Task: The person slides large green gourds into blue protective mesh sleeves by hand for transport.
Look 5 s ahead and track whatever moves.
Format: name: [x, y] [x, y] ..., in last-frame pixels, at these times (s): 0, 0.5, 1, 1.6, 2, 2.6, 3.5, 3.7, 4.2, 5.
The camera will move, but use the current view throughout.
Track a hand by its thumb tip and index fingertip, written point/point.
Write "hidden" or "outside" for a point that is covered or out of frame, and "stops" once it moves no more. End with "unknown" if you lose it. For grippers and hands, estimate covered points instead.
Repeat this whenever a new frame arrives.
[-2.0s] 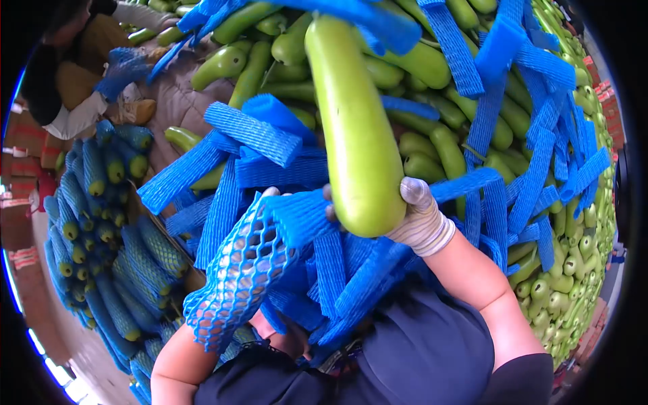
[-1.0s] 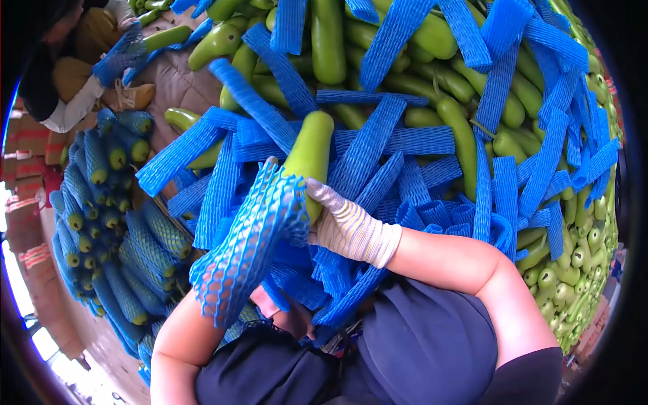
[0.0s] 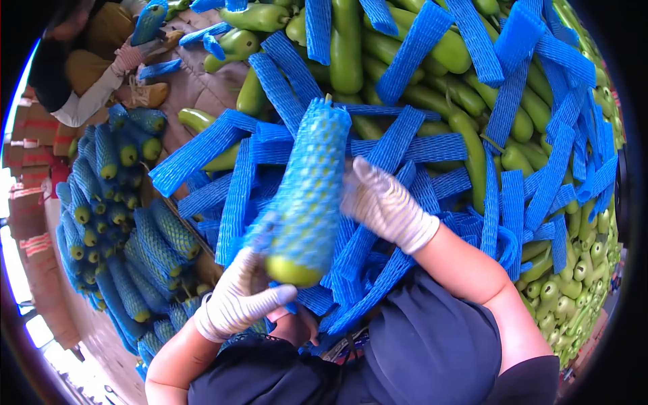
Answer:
large green gourd: [312, 192] [206, 261] [138, 271] stops
blue mesh sleeve: [309, 187] [203, 262] [137, 271] stops
blue mesh sleeve: hidden hidden hidden [242, 264] [262, 266] [285, 201] [274, 170] [269, 186] [224, 197] [233, 245]
large green gourd: [345, 46] [345, 46] [345, 46] [345, 46] [345, 46] [345, 46] [345, 46] [345, 46] [345, 46] [303, 89]
left hand: [290, 293]/[285, 231] [166, 261]/[226, 247] [141, 267]/[120, 269] [215, 246]/[237, 231] [244, 265]/[250, 255] [237, 226]/[239, 218] [271, 223]/[276, 208] [268, 195]/[279, 169] [262, 157]/[261, 124] [279, 224]/[256, 156]
right hand: [355, 160]/[335, 158] [299, 271]/[272, 228] [325, 219]/[322, 195] [276, 271]/[246, 244] [289, 254]/[262, 228] [318, 178]/[311, 165] [283, 232]/[272, 222] [269, 274]/[258, 261] [260, 293]/[245, 280] [318, 117]/[285, 123]

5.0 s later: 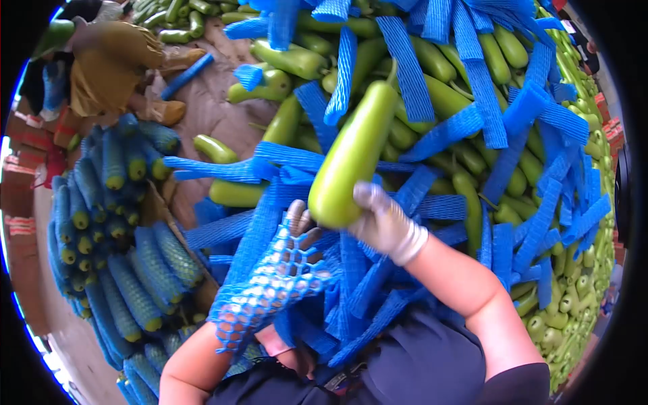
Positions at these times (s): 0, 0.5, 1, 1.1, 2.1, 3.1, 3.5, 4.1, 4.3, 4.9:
blue mesh sleeve: [271, 289] [274, 310] [299, 285] [304, 283] [293, 283] [116, 292] [117, 272] [142, 276] stops
large green gourd: [354, 154] [308, 253] [307, 257] [310, 261] [291, 283] [116, 292] [117, 273] [142, 276] stops
blue mesh sleeve: hidden hidden hidden hidden hidden hidden hidden [294, 205] [287, 209] [311, 263]
left hand: [323, 273]/[293, 205] [285, 269]/[290, 248] [283, 278]/[300, 266] [290, 276]/[305, 264] [258, 293]/[282, 258] [118, 297]/[106, 283] [137, 285]/[108, 263] [227, 269]/[210, 233] [246, 263]/[236, 227] [303, 280]/[299, 271]
right hand: [366, 182]/[328, 179] [322, 290]/[302, 296] [336, 225]/[332, 227] [339, 219]/[336, 221] [342, 290]/[303, 245] [329, 288]/[316, 261] [334, 286]/[324, 265] [309, 234]/[297, 207] [310, 209]/[303, 197] [314, 311]/[310, 269]

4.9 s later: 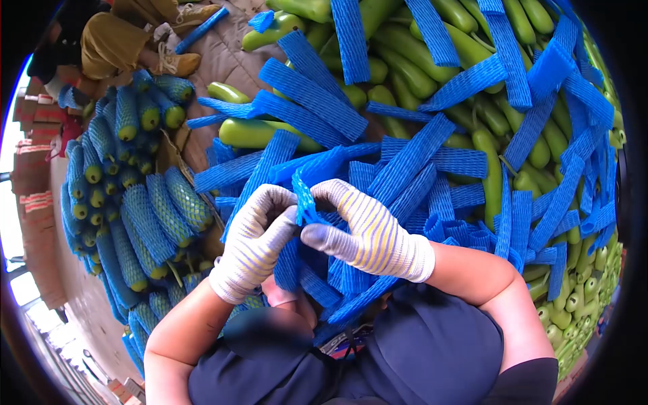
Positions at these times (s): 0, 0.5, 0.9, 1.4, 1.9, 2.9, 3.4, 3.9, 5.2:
blue mesh sleeve: [307, 192] [314, 189] [315, 213] [312, 154] [313, 177] [251, 214] [264, 230] [287, 235] [267, 233]
large green gourd: [468, 51] [468, 51] [468, 51] [468, 51] [468, 51] [468, 51] [462, 57] [382, 92] [324, 171]
left hand: [298, 212]/[296, 203] [313, 219]/[307, 206] [291, 233]/[294, 230] [294, 221]/[299, 204] [313, 218]/[320, 185] [293, 171]/[297, 159] [287, 195]/[301, 186] [321, 199]/[325, 177] [298, 192]/[304, 180]
right hand: [304, 246]/[307, 201] [309, 243]/[313, 212] [339, 199]/[332, 177] [320, 194]/[319, 180] [293, 263]/[287, 243] [498, 94]/[486, 90] [516, 90]/[490, 78] [394, 100]/[374, 98] [323, 195]/[333, 192]

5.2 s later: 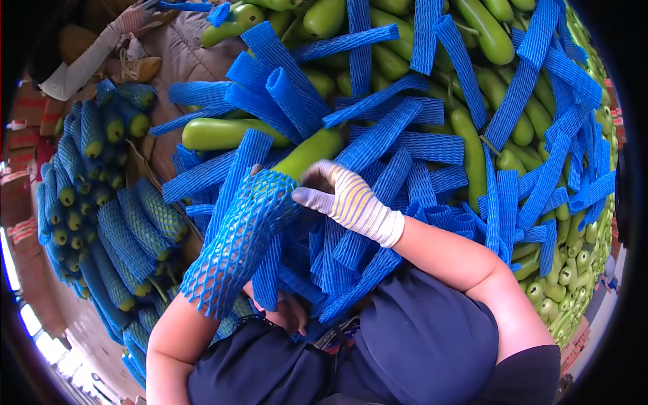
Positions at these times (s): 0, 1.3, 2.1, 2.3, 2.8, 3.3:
blue mesh sleeve: [241, 241] [307, 157] [319, 171] [379, 175] [316, 235] [278, 234]
large green gourd: [294, 167] [309, 156] [322, 167] [379, 169] [315, 229] [275, 233]
left hand: [268, 193]/[274, 179] [274, 144]/[308, 139] [320, 237]/[303, 179] [326, 285]/[339, 246] [276, 222]/[252, 172] [193, 212]/[194, 176]
right hand: [293, 197]/[305, 190] [342, 114]/[348, 114] [386, 157]/[347, 165] [410, 159]/[350, 162] [362, 246]/[297, 231] [294, 232]/[264, 214]

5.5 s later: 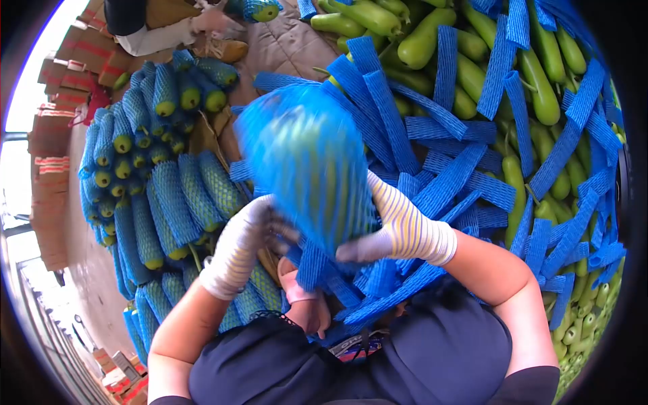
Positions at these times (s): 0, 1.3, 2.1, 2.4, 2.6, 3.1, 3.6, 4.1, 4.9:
blue mesh sleeve: [307, 167] [142, 208] [146, 215] stops
large green gourd: [307, 167] [142, 208] [145, 217] stops
blue mesh sleeve: hidden [381, 94] [356, 203] [360, 198] [361, 185] [362, 175] [310, 181] [257, 195] [260, 201]
large green gourd: [313, 130] [313, 130] [313, 130] [313, 130] [313, 130] [313, 130] [313, 130] [307, 130] [349, 185]
left hand: [271, 218]/[294, 193] [148, 213]/[133, 200] [354, 219]/[347, 204] [337, 197]/[337, 183] [378, 246]/[398, 227] [337, 195]/[346, 183] [329, 185]/[334, 150] [301, 155]/[294, 126] [303, 169]/[313, 148]
right hand: [340, 252]/[320, 182] [384, 147]/[385, 117] [361, 232]/[362, 181] [388, 189]/[384, 178] [370, 196]/[366, 184] [357, 215]/[352, 199] [302, 278]/[291, 267] [330, 152]/[330, 134] [387, 210]/[376, 172]

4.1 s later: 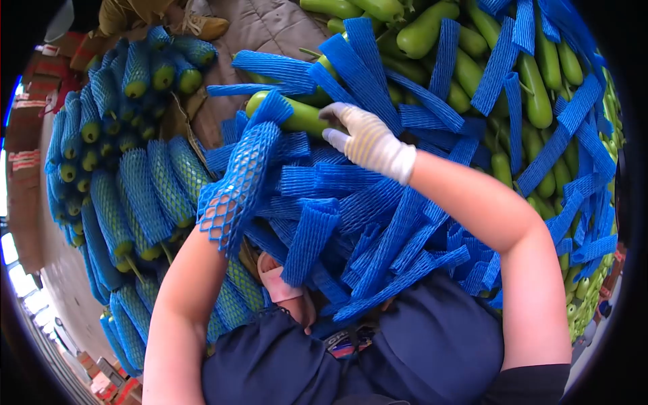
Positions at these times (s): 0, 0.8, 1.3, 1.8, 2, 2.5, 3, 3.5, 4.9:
blue mesh sleeve: [239, 187] [246, 196] [284, 226] [285, 231] [304, 227] [345, 178] [365, 196] [100, 220] hidden
large green gourd: [294, 114] [343, 175] [331, 155] [317, 135] [330, 146] [364, 179] [365, 196] [100, 220] hidden
left hand: [290, 143]/[283, 109] [297, 159]/[307, 135] [331, 181]/[326, 161] [312, 166]/[298, 143] [313, 170]/[303, 150] [340, 207]/[340, 183] [264, 200]/[289, 189] [94, 218]/[96, 199] [340, 187]/[342, 173]
right hand: [323, 139]/[323, 119] [387, 205]/[375, 164] [344, 202]/[347, 155] [348, 204]/[350, 184] [365, 165]/[356, 160] [383, 108]/[380, 103] [382, 173]/[346, 166] [369, 212]/[352, 179] [365, 209]/[355, 154]

